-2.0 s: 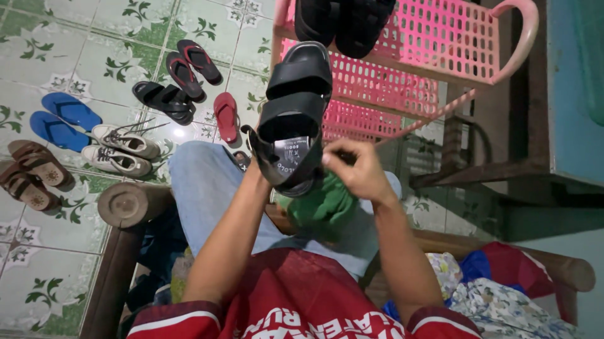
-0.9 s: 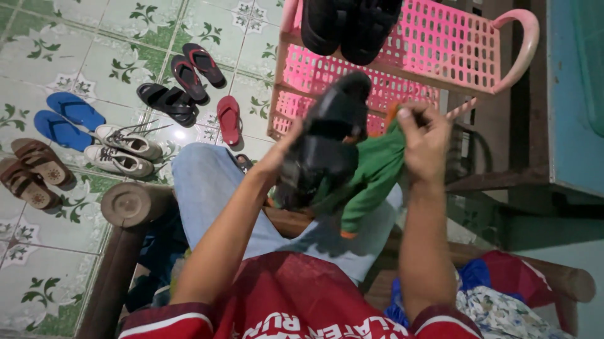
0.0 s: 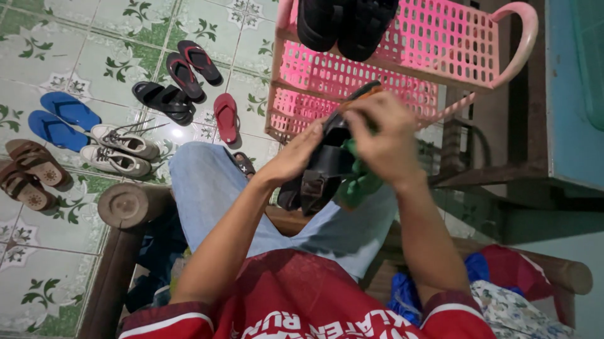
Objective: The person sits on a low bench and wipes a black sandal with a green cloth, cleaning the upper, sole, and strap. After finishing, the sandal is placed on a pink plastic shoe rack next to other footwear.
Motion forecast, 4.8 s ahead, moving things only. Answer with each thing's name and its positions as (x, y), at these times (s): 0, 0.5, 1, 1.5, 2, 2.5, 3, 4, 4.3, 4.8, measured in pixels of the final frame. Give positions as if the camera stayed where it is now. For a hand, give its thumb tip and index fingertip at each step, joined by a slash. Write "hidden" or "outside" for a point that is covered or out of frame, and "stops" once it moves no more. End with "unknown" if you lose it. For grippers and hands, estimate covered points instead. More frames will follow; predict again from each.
black strap sandal: (326, 155) (321, 168) (321, 170) (321, 168) (323, 169) (331, 158) (334, 165) (332, 150) (347, 141) (415, 107)
green cloth with orange trim: (361, 177) (360, 183) (357, 181) (351, 178) (352, 168) (367, 158) (367, 164) (374, 158) (383, 145) (428, 155)
left hand: (319, 126)/(335, 117) (310, 120)/(341, 130) (314, 124)/(341, 134) (317, 131)/(330, 125) (323, 141)/(326, 126) (324, 141)/(331, 124) (325, 149)/(332, 133) (295, 132)/(327, 145) (300, 122)/(337, 121) (366, 84)/(402, 89)
right hand: (356, 111)/(359, 106) (333, 142)/(330, 132) (334, 122)/(339, 116) (332, 128)/(334, 120) (345, 114)/(349, 106) (362, 94)/(367, 92) (368, 97)/(371, 96) (379, 109)/(381, 110) (411, 107)/(409, 100) (444, 136)/(454, 123)

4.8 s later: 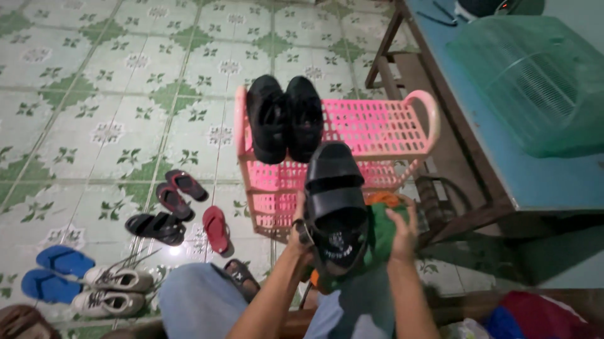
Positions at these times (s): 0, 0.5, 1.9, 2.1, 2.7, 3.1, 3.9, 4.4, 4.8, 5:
black strap sandal: (335, 207) (367, 134) (333, 198) stops
black strap sandal: (156, 228) (156, 228) (156, 228) (156, 228) (156, 228) (156, 228) (269, 175) (264, 176) (264, 225) (273, 215)
green cloth with orange trim: (379, 231) (372, 235) (336, 187) (338, 175) (341, 188) (326, 217) (323, 275) (322, 273) (323, 279) (334, 277)
left hand: (297, 191)/(331, 184) (319, 136)/(343, 133) (335, 189)/(326, 158) (338, 176)/(327, 143) (309, 164)/(298, 153) (293, 189)/(285, 174) (285, 225)/(287, 215) (282, 210)/(282, 199) (275, 214)/(268, 212) (293, 226)/(285, 222)
right hand: (386, 211)/(392, 196) (370, 187)/(364, 181) (343, 146)/(345, 145) (348, 151)/(352, 133) (368, 177)/(375, 156) (348, 214)/(356, 197) (353, 276)/(362, 259) (351, 274)/(359, 260) (348, 270)/(355, 256) (360, 264)/(365, 247)

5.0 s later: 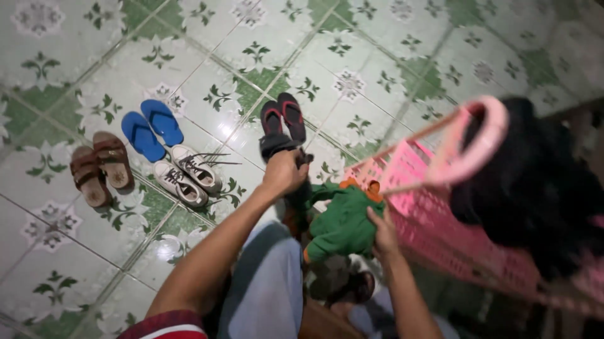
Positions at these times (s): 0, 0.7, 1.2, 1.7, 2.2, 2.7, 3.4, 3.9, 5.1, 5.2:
black strap sandal: hidden (334, 238) (326, 280) hidden (275, 316) (268, 282) (251, 298) outside (238, 305) (227, 326)
green cloth with orange trim: (342, 221) (311, 221) (288, 220) (354, 163) (348, 171) (320, 186) (359, 185) (308, 181) (298, 183) (294, 190)
left hand: (307, 165)/(299, 161) (339, 235)/(340, 222) (276, 176)/(279, 174) (282, 169)/(297, 162) (264, 160)/(301, 169) (264, 165)/(307, 173) (274, 172)/(310, 181) (277, 176)/(307, 180) (265, 177)/(306, 178) (267, 177)/(307, 179)
right hand: (370, 209)/(375, 196) (362, 168)/(332, 170) (335, 183)/(324, 179) (332, 178)/(343, 159) (331, 194)/(343, 161) (315, 205)/(316, 188) (375, 172)/(387, 151) (296, 202)/(298, 192) (283, 206)/(287, 202) (281, 213)/(285, 209)

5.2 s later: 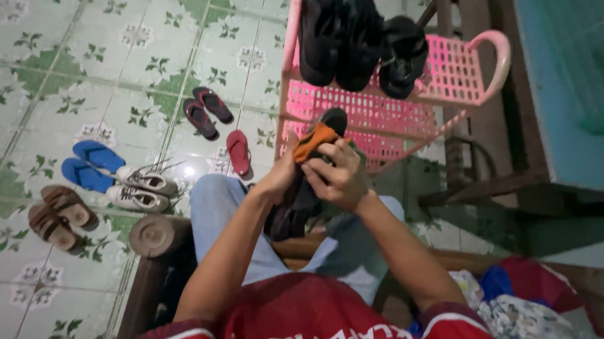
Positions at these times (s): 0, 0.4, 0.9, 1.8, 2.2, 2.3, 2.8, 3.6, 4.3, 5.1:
black strap sandal: (300, 186) (303, 189) (302, 186) (304, 174) (301, 184) (300, 186) (306, 187) (309, 183) stops
green cloth with orange trim: (319, 143) (324, 138) (317, 144) (339, 184) (318, 135) (320, 140) (332, 196) (346, 177) (352, 181) (354, 179)
left hand: (291, 130)/(330, 138) (293, 137)/(322, 143) (292, 137)/(323, 144) (287, 134)/(320, 150) (292, 138)/(321, 139) (292, 139)/(322, 143) (304, 144)/(325, 148) (294, 150)/(319, 154) (296, 155)/(323, 158) (292, 151)/(319, 154)
right hand: (304, 165)/(309, 161) (315, 153)/(316, 147) (308, 167)/(308, 160) (335, 146)/(338, 140) (308, 155)/(311, 146) (308, 156)/(312, 147) (317, 150)/(322, 141) (341, 127)/(349, 122) (347, 130)/(355, 124) (350, 132)/(358, 127)

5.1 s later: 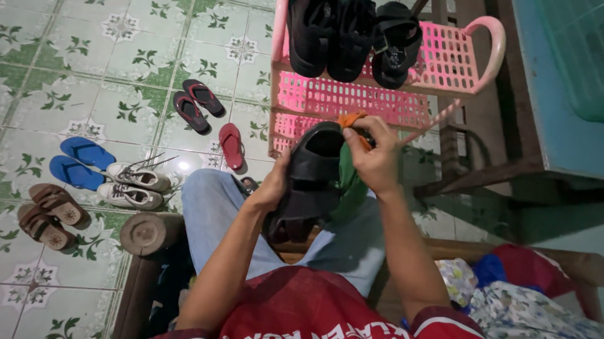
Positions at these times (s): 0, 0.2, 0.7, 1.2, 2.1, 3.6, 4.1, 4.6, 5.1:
green cloth with orange trim: (351, 177) (357, 177) (341, 191) (339, 194) (344, 183) (344, 201) (345, 184) (347, 190) (348, 179)
left hand: (288, 149)/(315, 152) (292, 149)/(319, 156) (296, 149)/(321, 157) (299, 150)/(317, 156) (281, 146)/(314, 151) (301, 154)/(325, 165) (296, 150)/(323, 153) (304, 152)/(327, 162) (291, 142)/(322, 147)
right hand: (346, 130)/(354, 125) (365, 121)/(372, 117) (327, 145)/(329, 134) (329, 153)/(327, 143) (345, 134)/(348, 129) (328, 148)/(329, 139) (352, 132)/(355, 126) (343, 138)/(347, 131) (356, 127)/(359, 123)

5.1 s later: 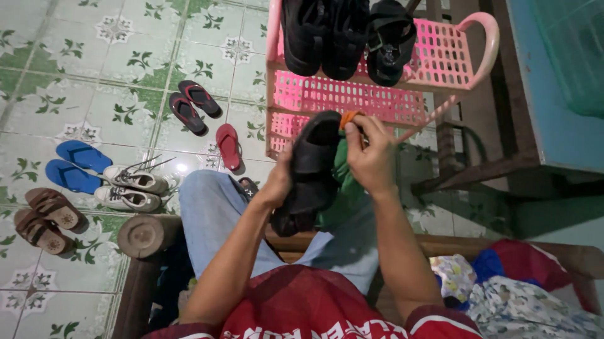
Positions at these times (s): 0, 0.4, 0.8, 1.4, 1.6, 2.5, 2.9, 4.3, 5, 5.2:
black strap sandal: (310, 173) (308, 166) (301, 176) (305, 168) (304, 167) (300, 173) (300, 161) (301, 157) (304, 176) (299, 177)
green cloth with orange trim: (344, 179) (349, 178) (317, 138) (342, 183) (326, 175) (311, 141) (331, 188) (344, 171) (340, 168) (335, 167)
left hand: (287, 143)/(318, 148) (275, 135)/(314, 139) (281, 138)/(314, 137) (278, 135)/(314, 143) (285, 136)/(314, 138) (285, 132)/(315, 135) (276, 122)/(311, 128) (262, 116)/(305, 117) (269, 132)/(302, 134) (265, 132)/(292, 125)
right hand: (352, 127)/(354, 123) (367, 132)/(375, 128) (302, 154)/(305, 146) (345, 136)/(347, 128) (321, 155)/(321, 145) (300, 160)/(302, 151) (329, 144)/(329, 139) (345, 129)/(343, 127) (330, 134)/(330, 131) (330, 140)/(332, 134)

